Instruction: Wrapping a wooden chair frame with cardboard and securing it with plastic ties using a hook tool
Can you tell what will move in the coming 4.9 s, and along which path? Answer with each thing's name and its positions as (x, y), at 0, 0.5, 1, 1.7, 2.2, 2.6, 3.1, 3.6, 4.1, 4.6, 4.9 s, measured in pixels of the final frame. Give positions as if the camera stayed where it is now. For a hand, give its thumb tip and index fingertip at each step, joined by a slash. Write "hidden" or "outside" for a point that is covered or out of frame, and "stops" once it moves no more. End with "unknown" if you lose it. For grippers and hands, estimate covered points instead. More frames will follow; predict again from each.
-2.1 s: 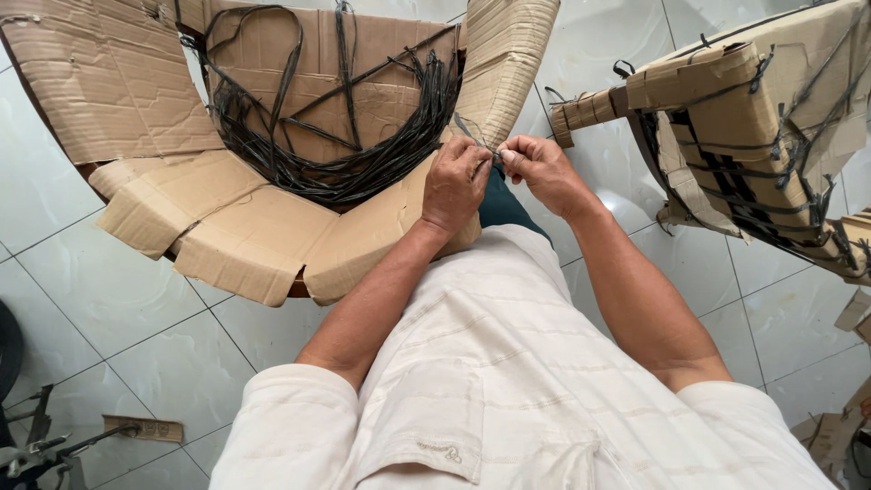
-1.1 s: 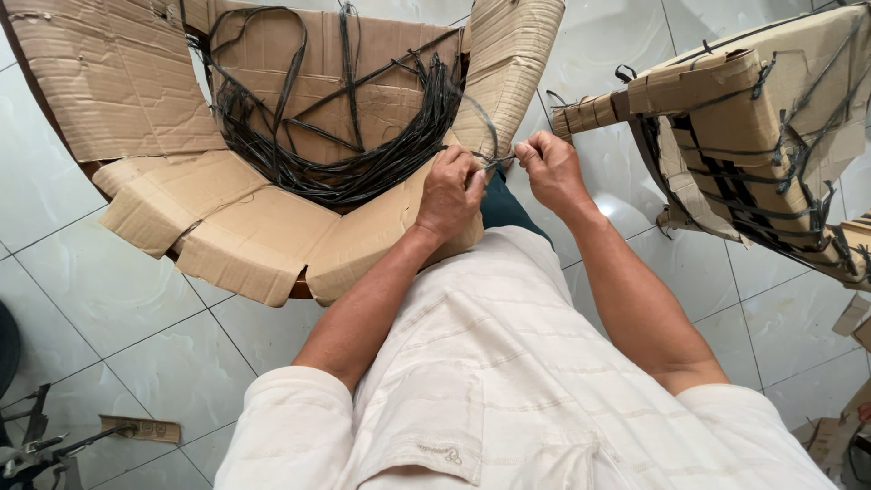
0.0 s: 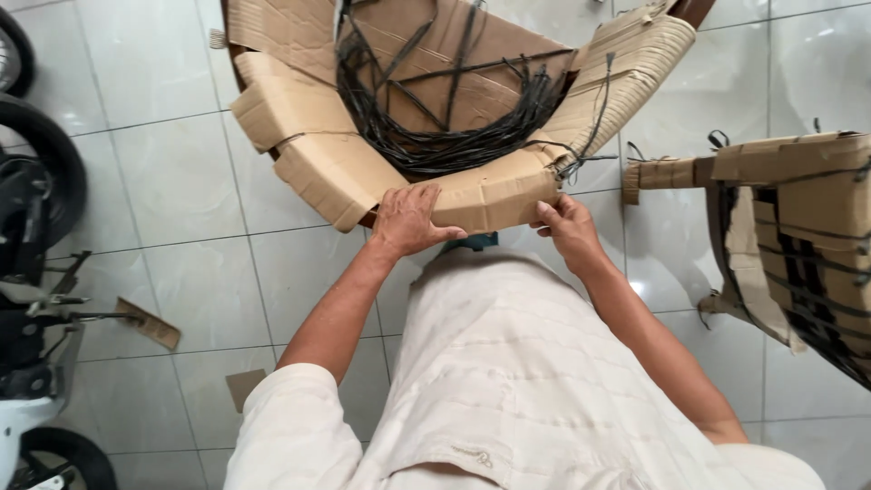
cardboard-wrapped wooden chair: (429, 116) (432, 129) (419, 121) (400, 120) (421, 99) (420, 86) (375, 109) (352, 87) (374, 54) (350, 37) (313, 13)
left hand: (463, 235)/(437, 190) (457, 240)/(427, 205) (457, 241)/(429, 210) (463, 242)/(441, 204) (410, 185)/(394, 153) (391, 197)/(373, 173) (234, 244)/(227, 223) (200, 237)/(205, 224) (180, 161)/(185, 152) (164, 77)/(172, 67) (133, 17)/(147, 11)
right hand: (540, 204)/(540, 205) (551, 224)/(568, 202) (459, 201)/(474, 188) (462, 187)/(471, 193) (461, 181)/(466, 181) (448, 181)/(453, 161) (291, 153)/(315, 136) (224, 53)/(276, 50) (247, 16)/outside (265, 17)/outside (207, 17)/outside

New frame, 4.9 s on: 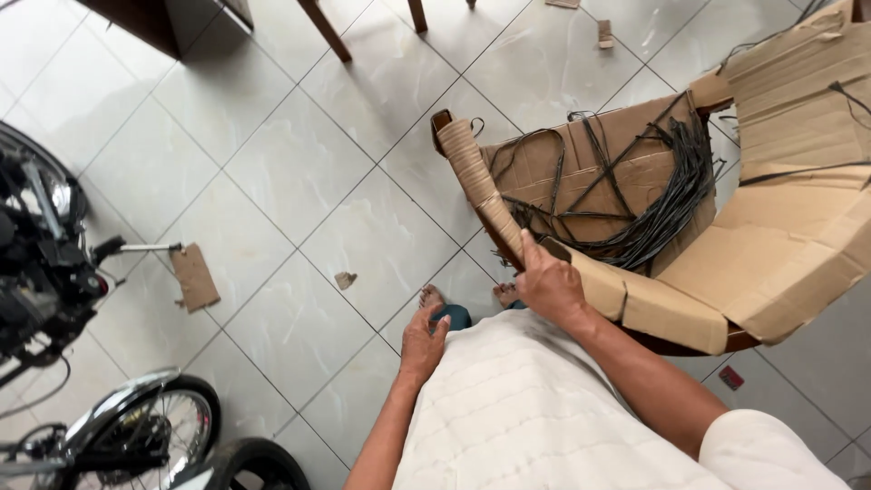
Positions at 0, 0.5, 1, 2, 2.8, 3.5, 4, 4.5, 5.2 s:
cardboard-wrapped wooden chair: (653, 218) (643, 221) (645, 216) (626, 220) (624, 221) (627, 210) (635, 210) (652, 208) (647, 212)
black plastic tie: (558, 139) (558, 139) (558, 139) (558, 139) (558, 139) (559, 161) (605, 168) (654, 159) (625, 187)
left hand: (446, 318)/(441, 305) (516, 236)/(517, 219) (527, 236)/(515, 236) (532, 233)/(518, 229) (501, 258)/(513, 239) (515, 237)/(519, 229) (515, 240)/(516, 231) (561, 246)/(542, 222) (553, 224)/(548, 227)
right hand: (529, 278)/(526, 231) (498, 274)/(514, 242) (585, 227)/(576, 209) (518, 213)/(515, 222) (526, 222)/(522, 235) (542, 228)/(547, 223) (623, 183)/(625, 175) (678, 172)/(682, 160) (624, 203)/(652, 193)

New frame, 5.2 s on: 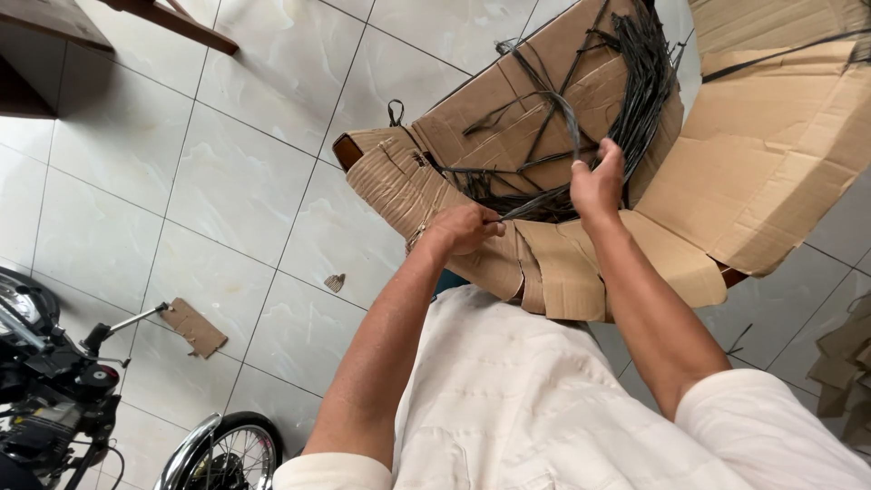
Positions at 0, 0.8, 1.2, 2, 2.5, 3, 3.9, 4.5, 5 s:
cardboard-wrapped wooden chair: (606, 163) (595, 171) (580, 167) (574, 178) (579, 184) (606, 172) stops
black plastic tie: (574, 143) (559, 155) (496, 170) (502, 180) (509, 179) (486, 176) (445, 240) stops
left hand: (504, 227)/(502, 225) (495, 242)/(482, 207) (498, 248)/(482, 252) (386, 249)/(380, 241) (434, 249)/(434, 247) (430, 257)/(431, 261) (437, 259)/(442, 269) (428, 266)/(439, 238) (442, 255)/(445, 254)
right hand: (578, 162)/(606, 140) (566, 173)/(559, 167) (477, 186)/(465, 180) (447, 184)/(449, 196) (451, 181)/(453, 193) (456, 203)/(462, 212) (432, 262)/(431, 249) (432, 249)/(436, 264) (432, 250)/(442, 264)

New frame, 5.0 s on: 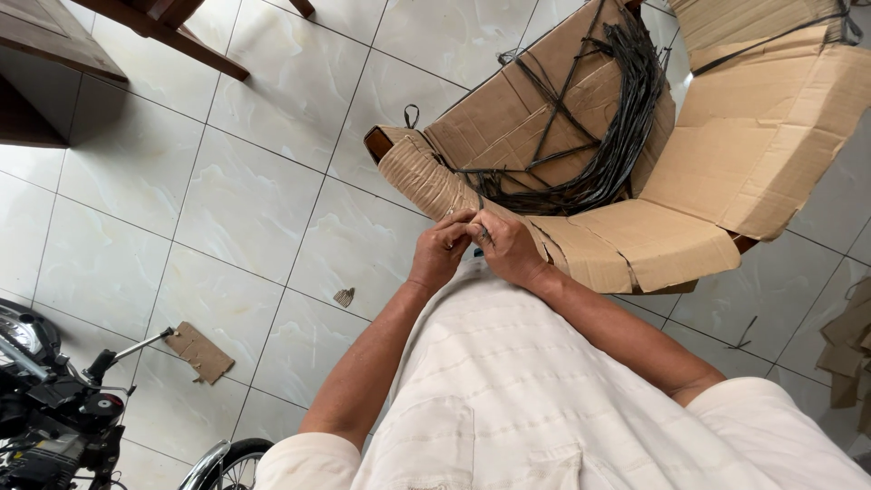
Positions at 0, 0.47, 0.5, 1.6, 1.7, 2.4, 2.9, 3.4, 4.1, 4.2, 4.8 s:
black plastic tie: (480, 218) (478, 217) (478, 218) (468, 222) (469, 223) (471, 223) (471, 220) (461, 227) (459, 215) (460, 214) (464, 233)
left hand: (474, 231)/(478, 230) (466, 224)/(471, 225) (467, 226)/(472, 229) (469, 221)/(476, 232) (467, 225)/(473, 236) (456, 221)/(465, 221) (457, 217)/(465, 224) (450, 212)/(459, 224) (451, 223)/(443, 223) (452, 225)/(443, 222) (470, 248)/(458, 240)
right hand: (469, 222)/(478, 236) (469, 242)/(461, 227) (468, 243)/(459, 228) (470, 231)/(486, 239) (468, 234)/(483, 248) (494, 214)/(499, 230) (505, 211)/(500, 185) (454, 231)/(460, 219) (465, 233)/(471, 234) (466, 232)/(473, 233) (466, 231)/(467, 241)

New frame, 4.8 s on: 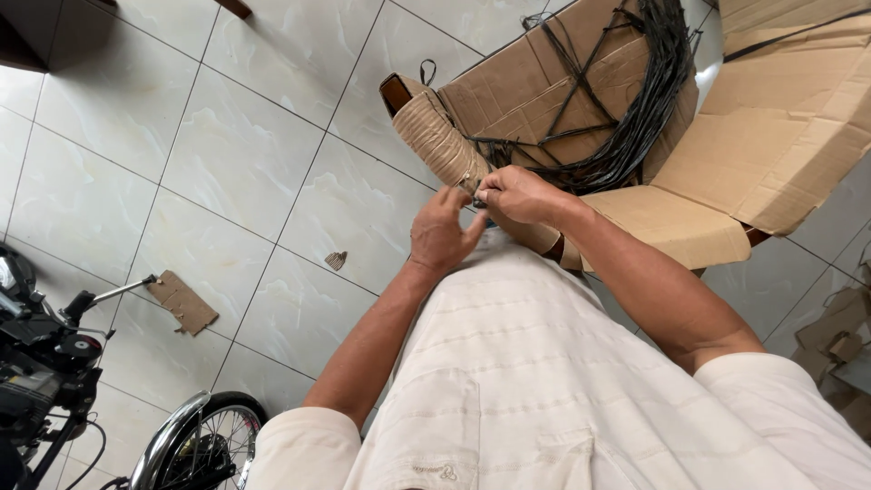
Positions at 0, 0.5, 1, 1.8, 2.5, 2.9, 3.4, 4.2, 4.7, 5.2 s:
black plastic tie: (478, 199) (479, 199) (475, 203) (488, 186) (496, 181) (485, 178) (493, 176) (479, 177) stops
left hand: (482, 215)/(471, 205) (477, 208)/(471, 212) (474, 219)/(471, 205) (457, 212)/(456, 228) (492, 185)/(496, 179) (487, 185)/(492, 183) (488, 183)/(493, 181) (476, 179)/(466, 164) (480, 194)/(474, 180) (476, 196)/(479, 187)
right hand: (480, 196)/(480, 208) (481, 196)/(479, 204) (479, 192)/(474, 202) (521, 167)/(526, 175) (497, 182)/(507, 190) (488, 173)/(479, 176) (505, 161)/(497, 149) (490, 179)/(489, 179) (487, 186)/(490, 186) (485, 189)/(484, 189)

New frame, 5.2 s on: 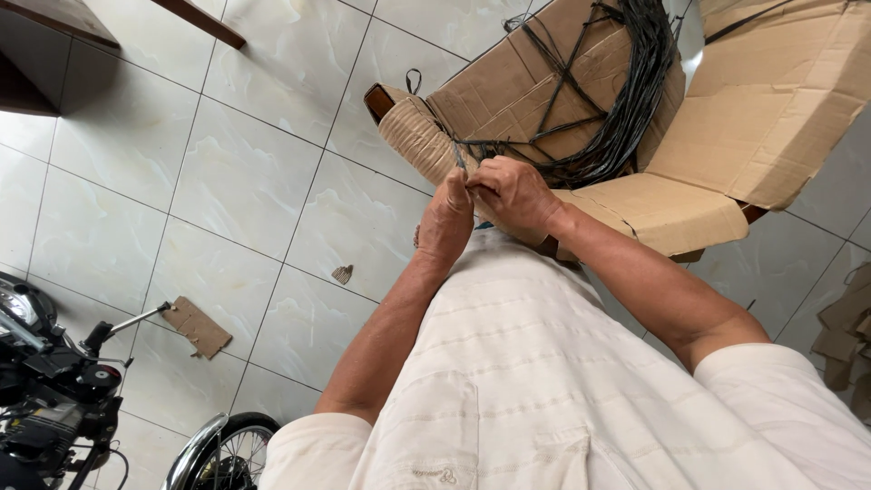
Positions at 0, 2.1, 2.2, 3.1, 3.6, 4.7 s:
cardboard-wrapped wooden chair: (619, 132) (612, 136) (628, 137) (629, 154) (624, 151) (635, 141)
right hand: (471, 187)/(470, 188) (595, 210)/(593, 199) (629, 204)/(630, 189) (646, 272)/(657, 225) (687, 218)/(682, 184) (728, 161)/(713, 152)

